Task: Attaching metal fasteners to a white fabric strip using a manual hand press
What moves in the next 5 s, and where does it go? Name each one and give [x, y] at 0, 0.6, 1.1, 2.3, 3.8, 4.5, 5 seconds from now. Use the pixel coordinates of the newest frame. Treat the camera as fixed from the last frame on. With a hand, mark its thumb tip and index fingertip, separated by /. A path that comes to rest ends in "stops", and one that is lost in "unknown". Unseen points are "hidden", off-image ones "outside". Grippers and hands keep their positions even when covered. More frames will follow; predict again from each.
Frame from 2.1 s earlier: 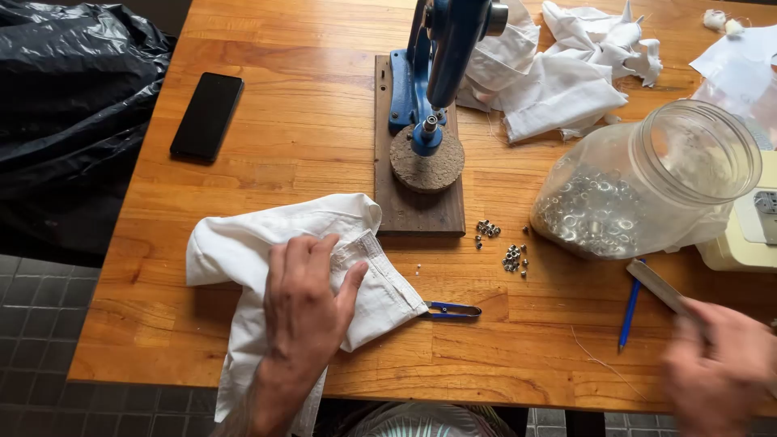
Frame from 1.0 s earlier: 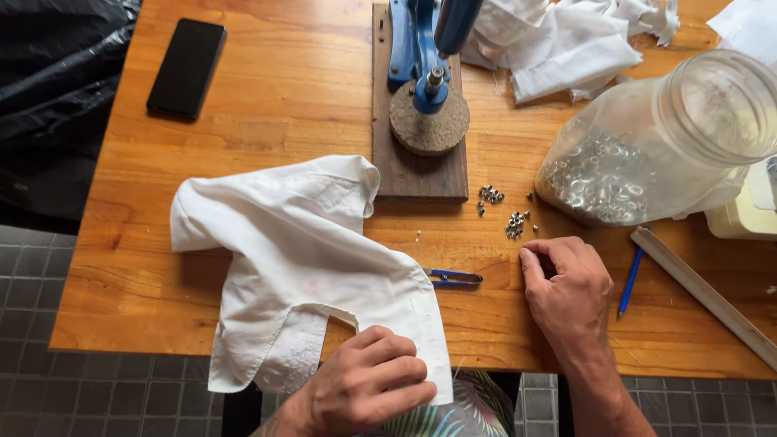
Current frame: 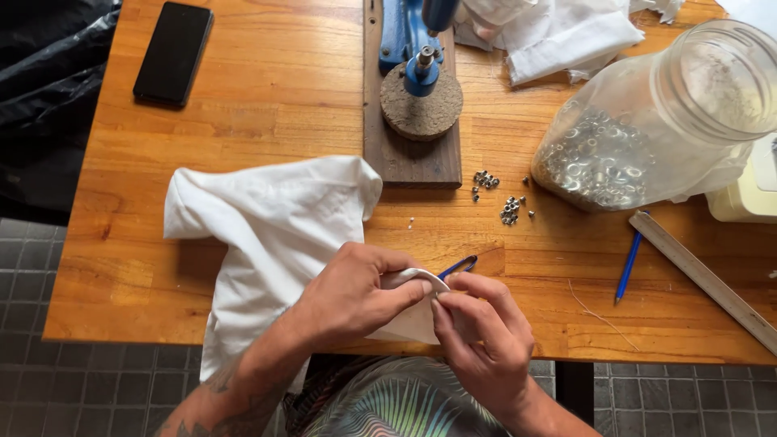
white fabric garment: [285, 249] [290, 246] [290, 246] [295, 244] [302, 238] [300, 247] [301, 247]
small metal fastener: [435, 294] [429, 279] [430, 277] hidden hidden [401, 253] hidden
left hand: [425, 287]/[421, 300] [423, 271]/[386, 296] [423, 273]/[381, 295] [432, 286]/[436, 276] [439, 291]/[429, 291] [406, 260]/[387, 260] [419, 264]/[423, 261]
right hand: [437, 303]/[444, 296] [431, 286]/[436, 283] [433, 286]/[438, 281] [447, 286]/[453, 281] [447, 284]/[451, 294] [526, 218]/[525, 212] [533, 221]/[538, 221]

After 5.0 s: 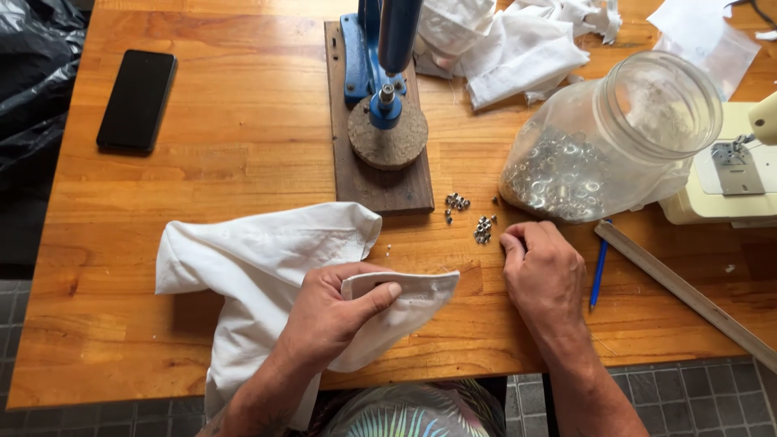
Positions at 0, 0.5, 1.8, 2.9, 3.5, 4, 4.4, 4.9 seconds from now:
small metal fastener: hidden [415, 291] hidden hidden [431, 350] [436, 350] [430, 350] [423, 351]
left hand: [398, 289]/[402, 285] [406, 287]/[413, 277] [414, 303]/[419, 288] [409, 366]/[425, 358] [401, 354]/[423, 345] [405, 349]/[425, 346] [415, 351]/[420, 338] [408, 355]/[413, 342]
right hand: [505, 236]/[510, 236] [426, 294]/[423, 290] [419, 292]/[425, 290] [457, 378]/[455, 368] [441, 369]/[448, 352] [436, 373]/[448, 355] [434, 341]/[438, 334] [444, 356]/[426, 341]

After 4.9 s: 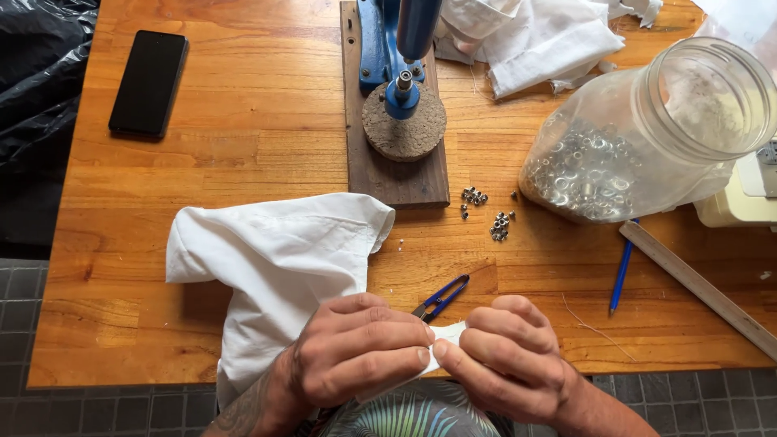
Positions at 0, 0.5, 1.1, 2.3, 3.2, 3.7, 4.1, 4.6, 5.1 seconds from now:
small metal fastener: [436, 360] [429, 360] [422, 295] [408, 285] hidden hidden hidden hidden hidden
small metal fastener: hidden hidden hidden hidden hidden [509, 245] [498, 258] [478, 283] [438, 283]
left hand: [421, 366]/[427, 352] [414, 379]/[415, 368] [413, 296]/[419, 294] [393, 273]/[395, 283] [410, 276]/[417, 274] [411, 272]/[418, 275] [410, 270]/[419, 272] [423, 277]/[425, 277] [424, 274]/[429, 271]
right hand: [458, 365]/[439, 348] [445, 385]/[444, 379] [430, 299]/[439, 304] [470, 285]/[463, 282] [501, 245]/[506, 236] [506, 250]/[514, 243] [508, 252]/[513, 250] [483, 289]/[480, 284] [439, 292]/[445, 288]

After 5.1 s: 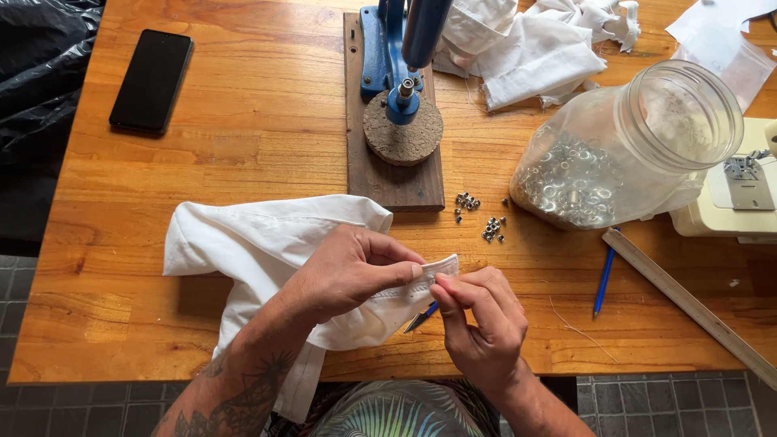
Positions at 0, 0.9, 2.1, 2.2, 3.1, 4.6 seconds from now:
white fabric garment: [279, 267] [279, 266] [297, 258] stops
left hand: [420, 272]/[425, 270] [423, 283]/[432, 279] [421, 347]/[433, 331] [423, 350]/[433, 335] [448, 338]/[453, 326] [446, 347]/[459, 338]
right hand: [436, 287]/[441, 283] [435, 284]/[435, 281] [457, 365]/[458, 342] [459, 367]/[457, 344] [456, 348]/[475, 328] [455, 347]/[476, 336]

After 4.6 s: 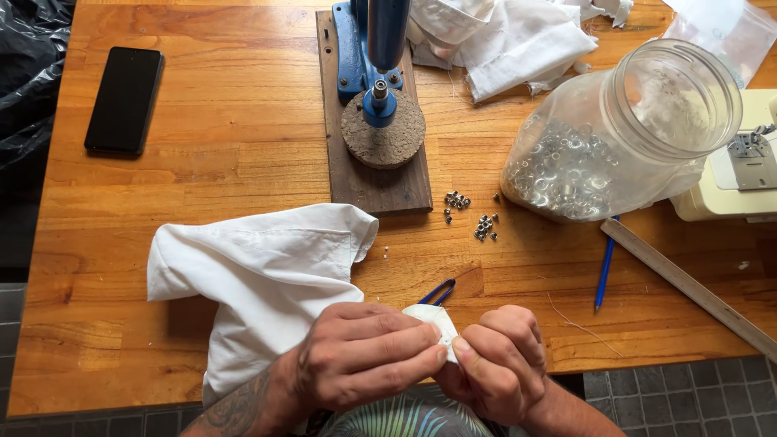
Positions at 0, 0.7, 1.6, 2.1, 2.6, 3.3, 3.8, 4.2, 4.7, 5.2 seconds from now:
small metal fastener: hidden hidden [439, 356] [436, 360] hidden hidden hidden hidden [439, 338] hidden
left hand: [427, 369]/[442, 356] [427, 370]/[443, 361] [412, 382]/[407, 382] [419, 373]/[430, 349] [423, 372]/[430, 357] [425, 358]/[430, 348] [417, 360]/[433, 349] [421, 359]/[431, 347] [420, 363]/[434, 348] [426, 372]/[439, 355]
right hand: [443, 361]/[464, 349] [443, 366]/[458, 352] [457, 380]/[451, 355] [460, 388]/[446, 365] [466, 373]/[451, 359] [464, 369]/[452, 353] [433, 349]/[456, 343] [443, 360]/[452, 332] [441, 350]/[455, 346] [446, 361]/[463, 343]

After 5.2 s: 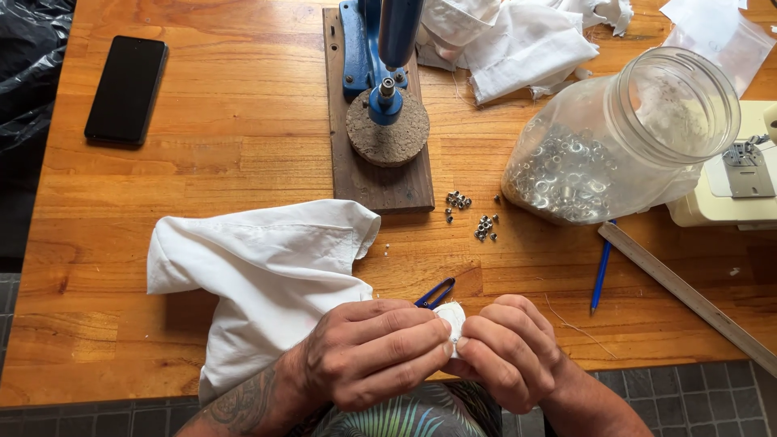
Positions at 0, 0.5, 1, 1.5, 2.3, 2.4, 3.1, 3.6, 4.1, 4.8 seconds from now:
blue thread snips: [435, 295] [435, 295] [435, 295] [427, 307] [418, 321] [419, 325] [441, 290] [434, 291] [418, 283] [418, 278]
small metal fastener: hidden hidden hidden [423, 280] hidden hidden hidden hidden [477, 279] [477, 279]
left hand: [433, 367]/[444, 351] [430, 339]/[449, 320] [415, 310]/[434, 293] [418, 274]/[416, 289] [402, 271]/[406, 270] [396, 266]/[402, 268] [401, 271]/[409, 270] [396, 271]/[403, 270] [397, 269]/[404, 265] [398, 271]/[406, 264]
right hand: [449, 359]/[467, 342] [447, 346]/[466, 335] [445, 304]/[451, 304] [432, 287]/[435, 270] [449, 320]/[426, 293] [439, 321]/[425, 302] [448, 305]/[433, 272] [449, 297]/[446, 288] [425, 294]/[434, 287] [421, 292]/[435, 291]

